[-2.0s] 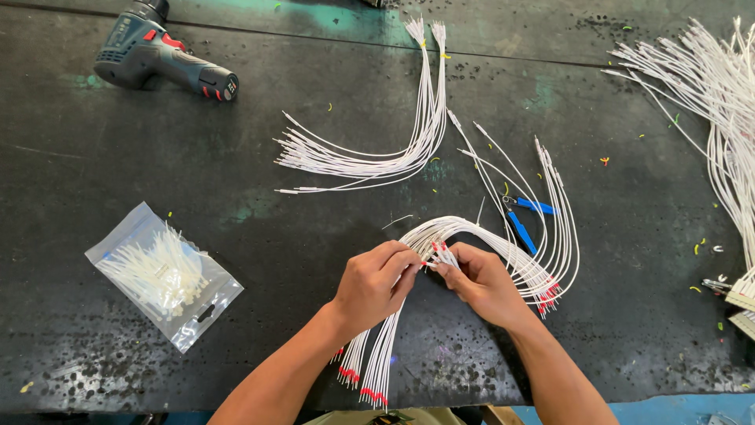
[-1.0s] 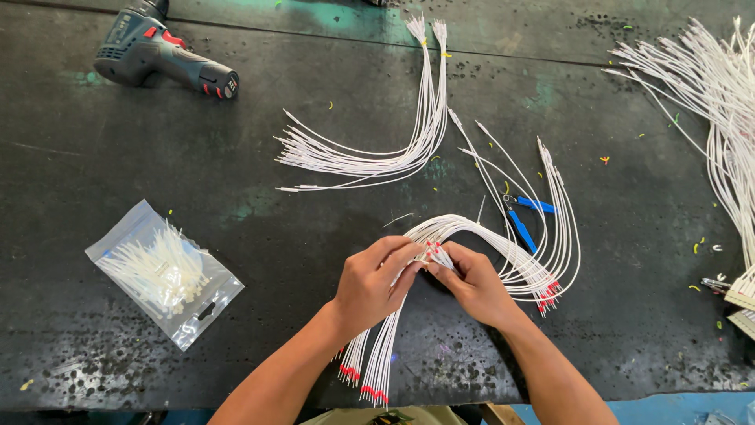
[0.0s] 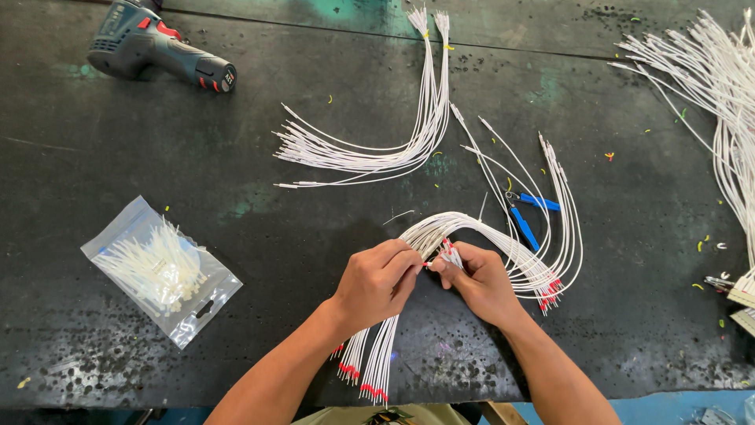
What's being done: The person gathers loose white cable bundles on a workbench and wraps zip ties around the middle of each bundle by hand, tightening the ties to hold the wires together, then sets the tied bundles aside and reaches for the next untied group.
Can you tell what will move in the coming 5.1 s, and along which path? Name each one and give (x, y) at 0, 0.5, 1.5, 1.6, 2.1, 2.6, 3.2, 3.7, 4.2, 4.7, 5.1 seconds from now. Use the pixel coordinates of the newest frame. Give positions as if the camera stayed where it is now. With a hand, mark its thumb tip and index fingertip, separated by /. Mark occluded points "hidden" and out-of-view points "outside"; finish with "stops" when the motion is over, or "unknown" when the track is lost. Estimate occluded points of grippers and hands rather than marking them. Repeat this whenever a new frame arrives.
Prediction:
left hand: (414, 267)/(416, 262) (416, 268)/(417, 263) (419, 269)/(419, 263) (419, 270)/(420, 263) (421, 269)/(424, 257) (417, 270)/(417, 262) (417, 272)/(419, 266) (417, 274)/(421, 268) (420, 265)/(424, 245) stops
right hand: (437, 262)/(438, 273) (435, 266)/(437, 270) (435, 267)/(435, 271) (432, 266)/(434, 274) (430, 267)/(431, 267) (442, 262)/(439, 275) (434, 270)/(438, 273) (438, 265)/(430, 277) (433, 275)/(428, 271) (435, 272)/(429, 261) (462, 271)/(431, 247)

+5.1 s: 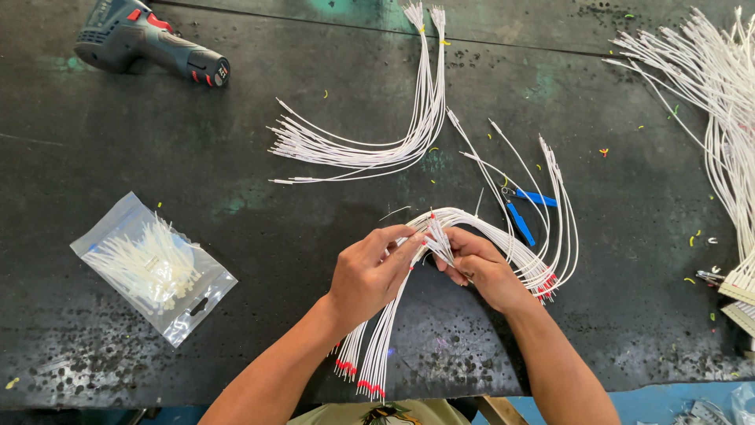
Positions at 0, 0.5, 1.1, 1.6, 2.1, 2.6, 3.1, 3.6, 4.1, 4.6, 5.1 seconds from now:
left hand: (409, 256)/(422, 236) (409, 254)/(417, 234) (419, 260)/(418, 247) (413, 258)/(412, 252) (413, 262)/(414, 256) (408, 255)/(419, 233) (410, 252)/(411, 248) (410, 256)/(410, 252) stops
right hand: (458, 267)/(428, 243) (440, 256)/(430, 237) (432, 258)/(428, 252) (434, 258)/(430, 262) (434, 256)/(426, 267) (426, 264)/(421, 267) (428, 263)/(430, 262) (436, 253)/(433, 261) (435, 256)/(434, 267) (433, 262)/(435, 265) (436, 256)/(432, 265)

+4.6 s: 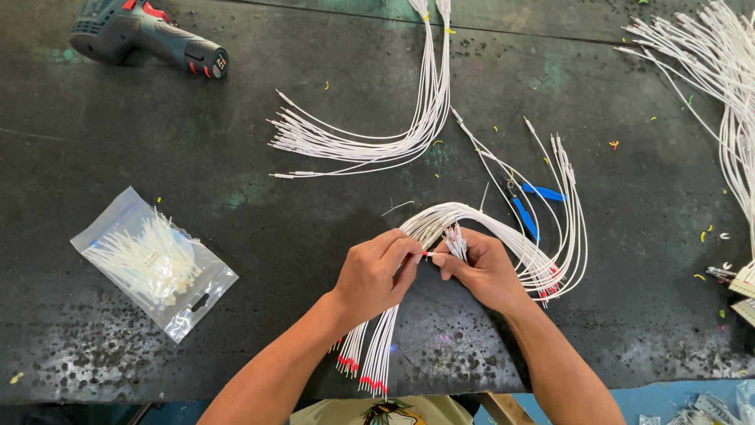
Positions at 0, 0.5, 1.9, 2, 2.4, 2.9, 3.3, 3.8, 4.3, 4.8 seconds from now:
white cable bundle: (571, 253) (571, 252) (578, 279) (582, 272) (556, 298) (553, 280) hidden (279, 301) (283, 303) (249, 312)
left hand: (414, 257)/(415, 251) (415, 259)/(416, 253) (494, 336)/(541, 300) (517, 342)/(567, 309) (588, 368)/(567, 358) (542, 213)/(546, 222) unknown
right hand: (436, 257)/(438, 261) (439, 251)/(435, 260) (530, 321)/(516, 308) (560, 329)/(541, 318) outside/(709, 347) (708, 410)/(746, 371) (532, 313)/(543, 291) (433, 299)/(420, 266) (448, 261)/(451, 227) (469, 283)/(485, 277)

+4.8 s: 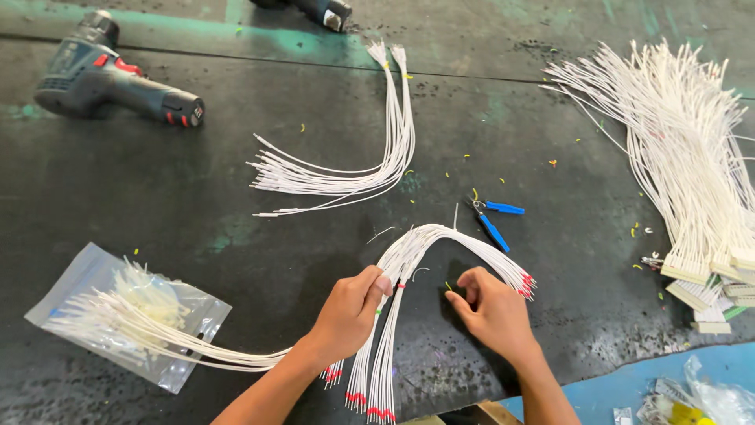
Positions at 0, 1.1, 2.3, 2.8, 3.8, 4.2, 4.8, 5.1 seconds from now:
white cable bundle: (242, 359) (271, 364) (283, 346) (295, 346) (318, 329) (305, 338) stops
yellow twist tie: (448, 286) (399, 294) (402, 316) hidden hidden hidden (407, 255) (412, 263)
left hand: (383, 279)/(384, 292) (392, 291)/(387, 299) (395, 317)/(394, 312) (406, 328)/(404, 328) (410, 293)/(412, 278) (410, 272)/(401, 272) (401, 258)/(403, 255) (407, 268)/(408, 262)
right hand: (452, 300)/(465, 292) (403, 297)/(409, 289) (409, 322)/(409, 317) (434, 334)/(426, 321) (421, 264)/(415, 268) (408, 259)/(400, 261) (409, 259)/(406, 263) (413, 269)/(413, 272)

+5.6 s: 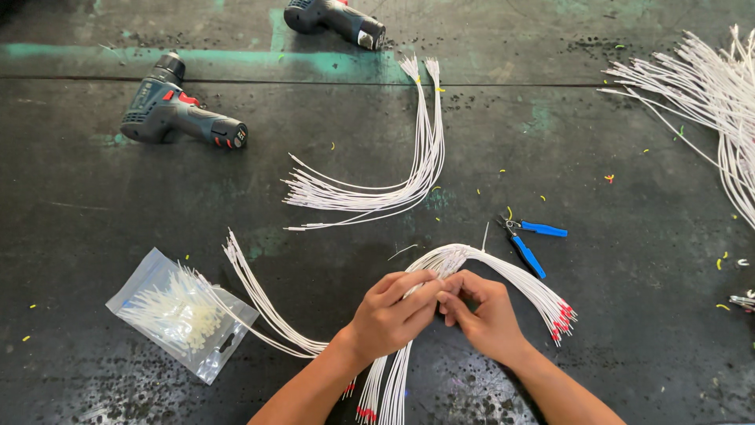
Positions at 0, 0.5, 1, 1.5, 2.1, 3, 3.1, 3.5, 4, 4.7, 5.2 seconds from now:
white cable bundle: (316, 348) (315, 350) (313, 348) (309, 350) (316, 354) (385, 194) (392, 189) (402, 193) (364, 256) (358, 287) (368, 275)
bunch of yellow-tied white cables: (401, 197) (401, 197) (401, 197) (401, 197) (401, 197) (401, 197) (401, 197) (409, 204) (366, 261) (349, 291) (364, 285)
yellow twist tie: (441, 284) (438, 286) (434, 288) (428, 289) (425, 293) (428, 87) hidden hidden hidden hidden hidden
left hand: (430, 309)/(431, 300) (424, 298)/(428, 287) (423, 300)/(431, 286) (402, 283)/(401, 282) (419, 294)/(415, 287) (433, 149)/(399, 141) (448, 142)/(411, 130) (446, 131)/(427, 127) (446, 216)/(431, 194) (407, 299)/(398, 269) (187, 254)/(168, 254)
right hand: (441, 297)/(442, 298) (438, 302)/(436, 290) (437, 292)/(438, 296) (440, 291)/(444, 291) (438, 287)/(431, 291) (419, 292)/(417, 280) (419, 298)/(418, 286) (422, 297)/(422, 284) (459, 244)/(449, 229) (487, 244)/(471, 229) (475, 244)/(457, 230)

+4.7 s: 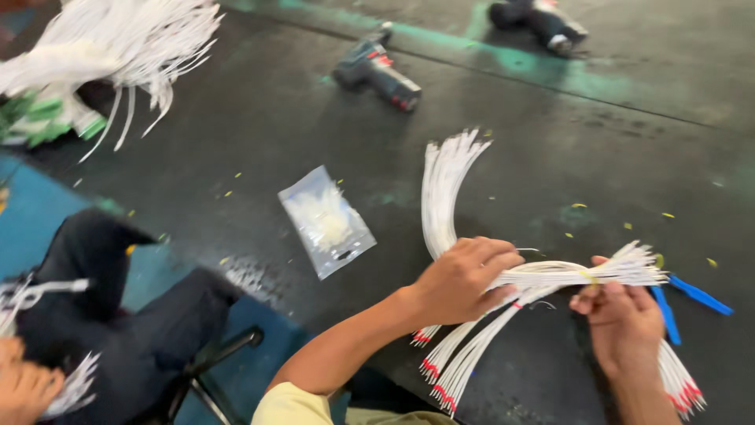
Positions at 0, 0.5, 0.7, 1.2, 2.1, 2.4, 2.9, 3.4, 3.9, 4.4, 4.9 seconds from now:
white cable bundle: (460, 266) (468, 264) (465, 264) (448, 262) (443, 262) (442, 259) stops
bunch of yellow-tied white cables: (454, 262) (464, 268) (462, 269) (447, 265) (442, 264) (440, 261) stops
white zip tie: hidden hidden hidden (328, 169) (529, 281) (538, 283) (557, 274) (553, 262) (557, 273) (557, 276) (556, 283)
left hand: (509, 290)/(512, 259) (340, 180)/(327, 175) (341, 177)/(335, 177) (306, 141)/(303, 140) (548, 253)/(541, 259) (542, 243)/(539, 248) (543, 251)/(549, 247) (544, 255)/(544, 241) (548, 259)/(550, 257) (549, 258)/(554, 260) (555, 267)/(553, 263)
right hand: (612, 284)/(598, 263) (597, 280)/(580, 259) (592, 279)/(577, 258) (566, 281)/(558, 261) (540, 291)/(538, 281) (535, 296)/(542, 294) (565, 291)/(559, 279) (567, 288)/(566, 283) (568, 287)/(569, 280) (570, 289)/(571, 280) (559, 294)/(560, 286)

